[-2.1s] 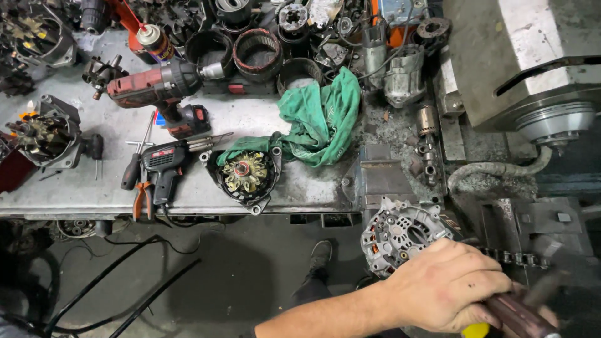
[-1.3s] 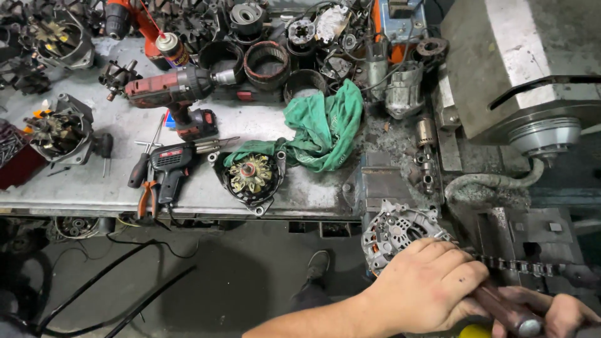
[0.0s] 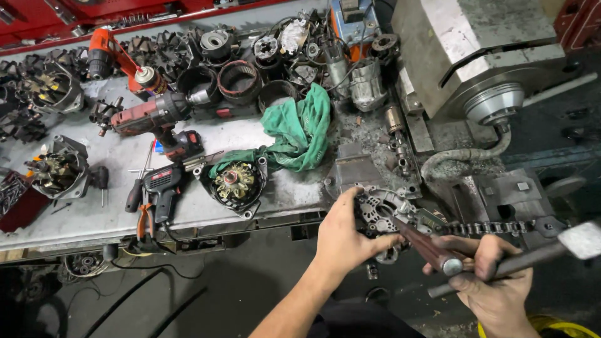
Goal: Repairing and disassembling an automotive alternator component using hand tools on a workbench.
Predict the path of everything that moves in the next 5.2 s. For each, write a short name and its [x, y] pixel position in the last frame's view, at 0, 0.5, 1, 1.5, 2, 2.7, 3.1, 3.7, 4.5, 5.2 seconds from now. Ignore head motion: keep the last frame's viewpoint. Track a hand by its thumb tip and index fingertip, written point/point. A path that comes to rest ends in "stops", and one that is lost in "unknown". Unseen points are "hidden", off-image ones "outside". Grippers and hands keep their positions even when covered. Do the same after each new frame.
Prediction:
silver alternator rear housing with stator: [381, 218] [380, 213] [364, 234] stops
cross-peen hammer: [535, 257] [513, 234] [535, 223] [577, 233] [571, 291] [505, 312] [527, 304] outside outside [497, 293]
left hand: [396, 240]/[357, 189] [390, 238]/[355, 190] [432, 258]/[438, 225] [428, 249]/[431, 234] [427, 262]/[431, 240] [427, 267]/[428, 247] [432, 261]/[430, 244] [434, 257]/[431, 237] [436, 253]/[432, 232] [438, 247]/[433, 233]
right hand: [460, 284]/[483, 275] [442, 279]/[474, 266] [445, 275]/[479, 266] [508, 285]/[531, 279] outside/[583, 315] outside outside outside outside outside

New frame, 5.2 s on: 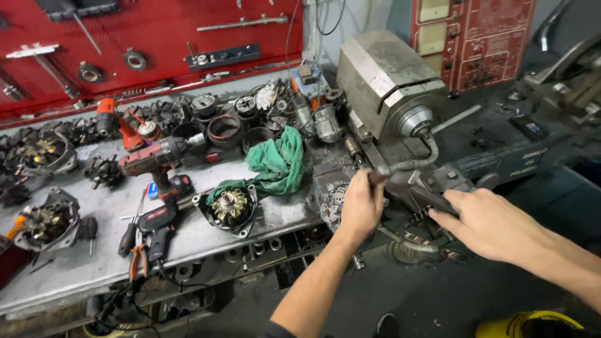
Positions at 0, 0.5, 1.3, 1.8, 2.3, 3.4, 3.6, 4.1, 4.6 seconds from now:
cross-peen hammer: [418, 192] [481, 201] [409, 208] [399, 206] [402, 209] [492, 187] [481, 187] [497, 155] [477, 163]
brown-handled screwdriver with metal cap: [374, 179] [319, 167] [341, 191] [361, 197] [376, 190] [384, 181] [391, 182] stops
left hand: [382, 182]/[377, 175] [341, 164]/[338, 156] [371, 203]/[373, 212] [383, 189]/[380, 187] [385, 189]/[377, 177] [386, 189]/[381, 175] [389, 188]/[382, 179] stops
right hand: [440, 215]/[454, 222] [483, 236]/[486, 241] [416, 223]/[421, 234] [408, 222]/[414, 231] [414, 228]/[409, 231] [495, 215]/[485, 217] [486, 216]/[479, 217] [484, 187]/[483, 203] [477, 192]/[480, 193]

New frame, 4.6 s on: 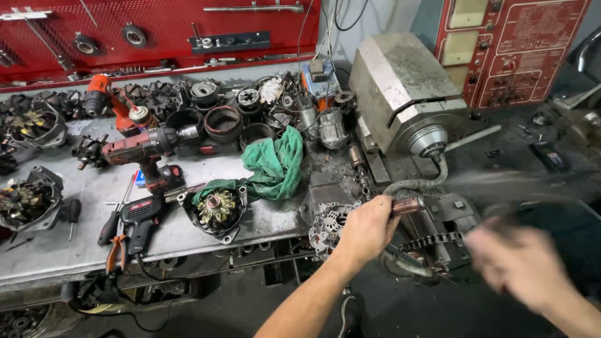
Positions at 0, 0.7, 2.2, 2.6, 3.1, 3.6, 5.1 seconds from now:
cross-peen hammer: [498, 205] [466, 220] [493, 228] [444, 227] [374, 207] [401, 241] [400, 270]
brown-handled screwdriver with metal cap: [398, 207] [397, 209] [393, 205] [291, 227] [309, 262] [291, 218] [300, 191]
left hand: [396, 217]/[389, 209] [395, 217]/[388, 209] [394, 215]/[390, 198] [318, 230]/[302, 220] [358, 270]/[295, 238] [329, 240]/[293, 204] [309, 194]/[317, 188]
right hand: [493, 237]/[496, 238] [472, 238]/[476, 256] [487, 253]/[485, 265] [437, 245]/[431, 249] [366, 224]/[360, 224] [385, 255]/[380, 252] [377, 288]/[376, 285]

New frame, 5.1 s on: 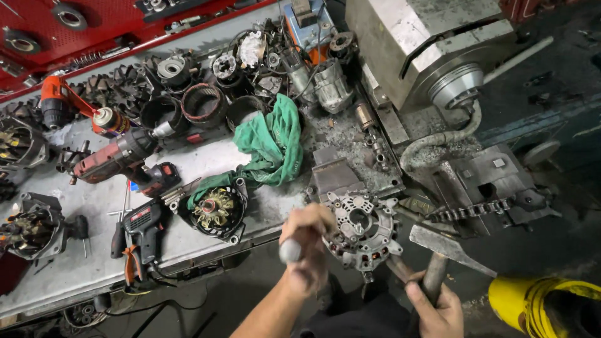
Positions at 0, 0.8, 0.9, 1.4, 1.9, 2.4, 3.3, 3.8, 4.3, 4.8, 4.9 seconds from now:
silver alternator rear housing with stator: [360, 228] [361, 236] [362, 235] [367, 237] [366, 234] [365, 248] stops
cross-peen hammer: [439, 267] [432, 272] [434, 272] [435, 275] [436, 270] [503, 280] [431, 302] [428, 320] [391, 317] [438, 306] [391, 301]
brown-handled screwdriver with metal cap: [300, 244] [350, 257] [350, 253] [351, 264] [350, 264] [364, 256] [362, 257] [362, 255] [358, 255] [359, 254] [352, 251]
left hand: [313, 250]/[323, 230] [359, 268]/[364, 254] [368, 256]/[365, 250] [373, 250]/[370, 251] [373, 267]/[369, 254] [387, 250]/[371, 250] [374, 257]/[370, 255] [379, 256]/[368, 254] [384, 256]/[372, 256] [383, 254]/[369, 260] [385, 253]/[368, 260]
right hand: [413, 290]/[410, 285] [412, 298]/[408, 294] [414, 298]/[409, 294] [414, 299]/[411, 298] [415, 293]/[411, 290] [475, 310]/[482, 299] outside outside outside outside outside

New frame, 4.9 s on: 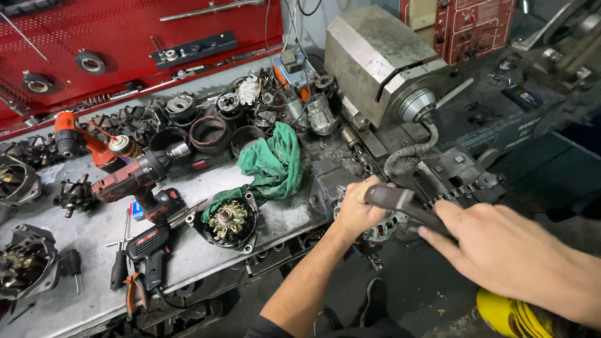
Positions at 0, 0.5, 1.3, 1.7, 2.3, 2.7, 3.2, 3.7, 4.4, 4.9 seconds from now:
silver alternator rear housing with stator: [377, 220] [377, 220] [377, 220] [366, 223] [363, 219] [362, 222] [363, 224] [366, 226] [370, 229] [367, 224]
cross-peen hammer: [406, 207] [406, 194] [460, 187] [409, 180] [397, 186] [402, 185] [403, 186] stops
brown-handled screwdriver with metal cap: [368, 196] [372, 194] [309, 210] [332, 230] [321, 244] [324, 235] [387, 213] [390, 212] [384, 208] [347, 243]
left hand: [392, 192]/[381, 201] [389, 190]/[387, 190] [336, 203]/[321, 215] [375, 247]/[340, 234] [368, 245]/[332, 245] [352, 234]/[336, 227] [427, 229]/[432, 225] [398, 205]/[396, 208] [392, 202]/[386, 200] [384, 254]/[340, 215]
right hand: [436, 232]/[462, 225] [439, 225]/[469, 224] [459, 214]/[460, 224] [408, 201]/[402, 200] [390, 210]/[393, 207] [392, 209]/[395, 205] [394, 212]/[396, 208] [394, 213]/[398, 212] [394, 208]/[394, 207] [393, 211]/[394, 208]

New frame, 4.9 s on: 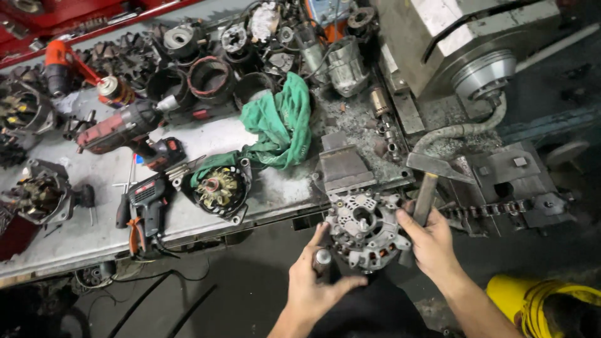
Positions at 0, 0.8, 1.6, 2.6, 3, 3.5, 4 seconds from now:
silver alternator rear housing with stator: [364, 227] [358, 224] [356, 221] [364, 214] [368, 217] [366, 204] [369, 210]
cross-peen hammer: [426, 192] [434, 272] [417, 273] [441, 228] [445, 235] [452, 225] [476, 227]
brown-handled screwdriver with metal cap: [323, 263] [293, 192] [295, 188] [317, 153] [278, 174] [388, 320] [391, 317]
left hand: [364, 285]/[324, 226] [323, 199]/[307, 201] [321, 195]/[306, 197] [343, 166]/[338, 162] [312, 171]/[303, 177] outside/[408, 310] outside/[406, 301]
right hand: [402, 218]/[404, 213] [392, 284]/[402, 281] [381, 290]/[390, 290] [401, 242]/[409, 240] [402, 244]/[410, 242] [408, 271]/[414, 264] [432, 308]/[430, 303]

